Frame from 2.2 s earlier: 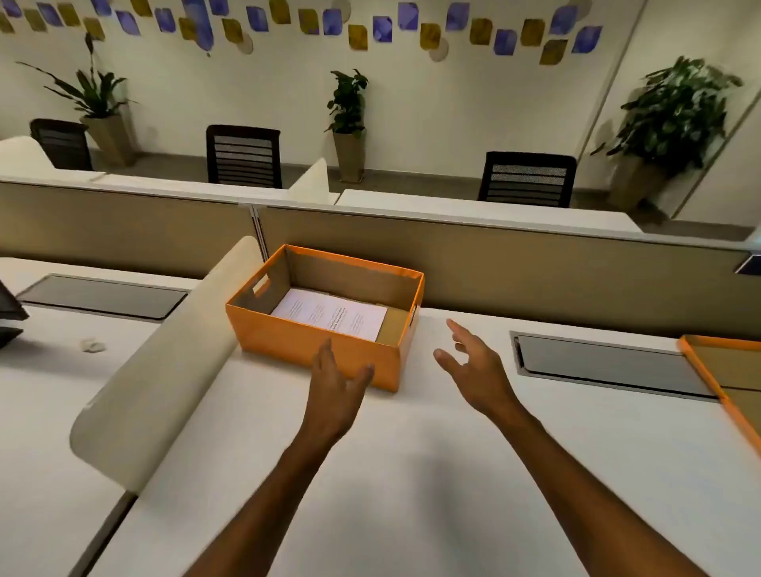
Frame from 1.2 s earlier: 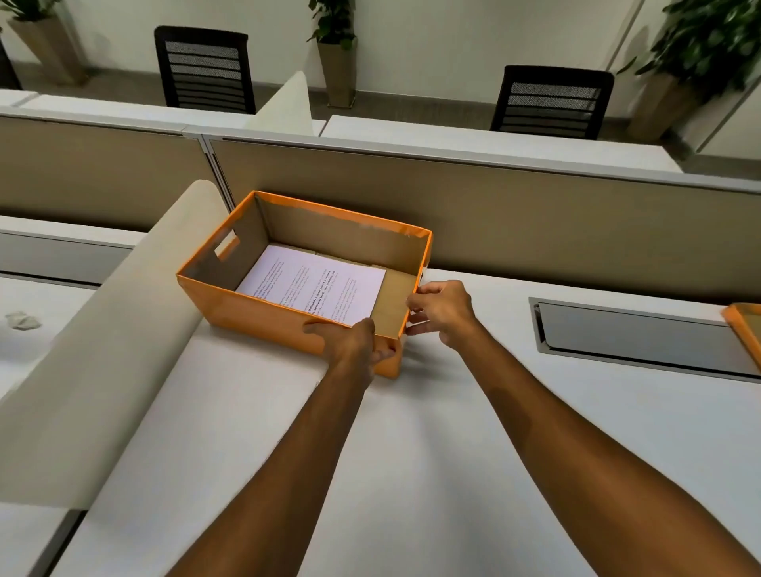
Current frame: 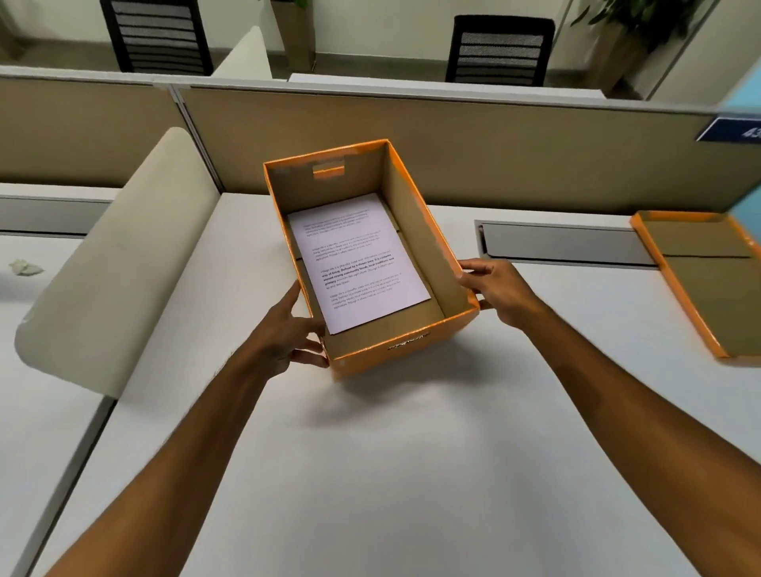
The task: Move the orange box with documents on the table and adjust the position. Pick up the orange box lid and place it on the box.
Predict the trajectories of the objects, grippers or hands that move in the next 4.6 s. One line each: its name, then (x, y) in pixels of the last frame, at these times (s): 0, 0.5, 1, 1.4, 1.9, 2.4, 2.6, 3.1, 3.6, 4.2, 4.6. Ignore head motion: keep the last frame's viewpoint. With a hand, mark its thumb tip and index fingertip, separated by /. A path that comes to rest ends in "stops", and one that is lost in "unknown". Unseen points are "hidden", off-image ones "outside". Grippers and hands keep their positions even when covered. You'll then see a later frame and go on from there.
orange cardboard box: (366, 259) (461, 288) (528, 360) (541, 395) (541, 404) (536, 405) (506, 392) stops
left hand: (331, 331)/(305, 279) (428, 348)/(406, 313) (506, 430)/(486, 392) (528, 473)/(507, 430) (532, 497)/(504, 445) (537, 496)/(492, 455) (605, 515)/(565, 457) (757, 465)/(733, 424) outside (760, 349)/(717, 334) (726, 342)/(722, 339)
right hand: (457, 273)/(455, 265) (578, 330)/(568, 314) (698, 431)/(673, 416) (727, 491)/(699, 470) (738, 521)/(711, 493) (750, 525)/(725, 511) outside/(756, 514) outside outside outside outside

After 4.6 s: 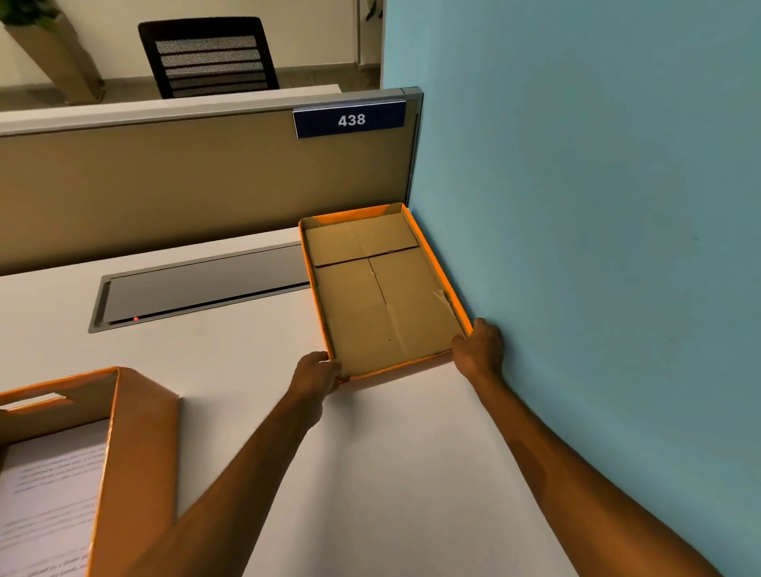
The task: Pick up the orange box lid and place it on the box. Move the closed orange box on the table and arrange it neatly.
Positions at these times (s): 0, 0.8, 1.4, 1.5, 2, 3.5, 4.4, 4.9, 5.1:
orange box lid: (380, 292) (342, 300) (181, 350) (145, 363) outside outside outside stops
left hand: (337, 370)/(341, 364) (275, 362)/(291, 351) (40, 508)/(73, 458) outside/(20, 487) outside outside outside outside outside
right hand: (464, 340)/(473, 332) (441, 375)/(436, 358) (171, 573)/(191, 487) outside/(122, 533) outside outside outside outside outside

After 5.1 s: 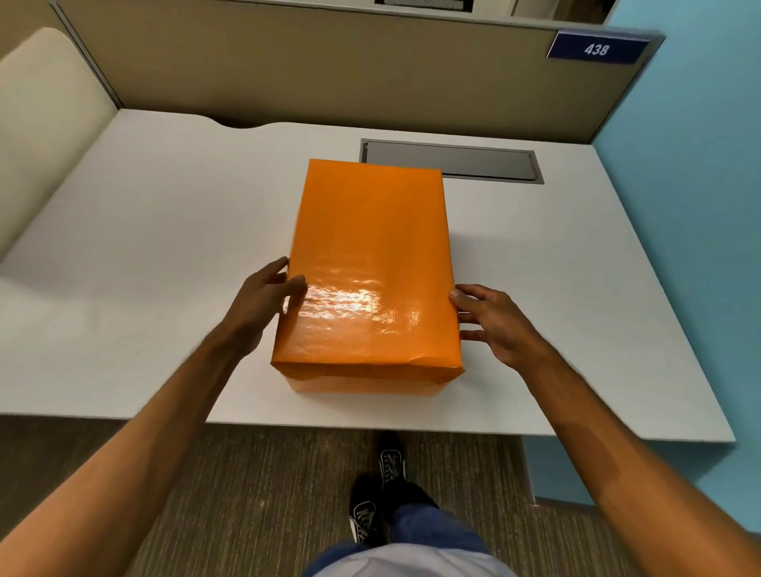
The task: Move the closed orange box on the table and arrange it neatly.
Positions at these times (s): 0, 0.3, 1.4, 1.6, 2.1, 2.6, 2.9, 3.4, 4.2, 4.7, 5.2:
orange cardboard box: (370, 309) (371, 282) (371, 278) (372, 280) (371, 292) (357, 269) (325, 250) (205, 188) (99, 131) (99, 124) (89, 118)
orange box lid: (371, 264) (371, 265) (372, 266) (373, 264) (373, 265) (358, 237) (319, 215) (197, 157) (92, 100) (95, 94) (88, 88)
left hand: (302, 273)/(299, 255) (300, 215)/(309, 227) (310, 218)/(298, 214) (300, 253)/(293, 245) (308, 282)/(287, 258) (292, 259)/(270, 236) (254, 241)/(230, 220) (126, 179)/(113, 162) (36, 111)/(30, 102) (39, 102)/(35, 96) (47, 97)/(31, 82)
right hand: (451, 290)/(449, 286) (450, 221)/(441, 237) (446, 219)/(449, 222) (451, 255)/(454, 251) (438, 294)/(452, 271) (425, 259)/(433, 239) (389, 230)/(400, 210) (266, 174)/(288, 161) (141, 120)/(173, 113) (143, 111)/(172, 104) (151, 105)/(174, 108)

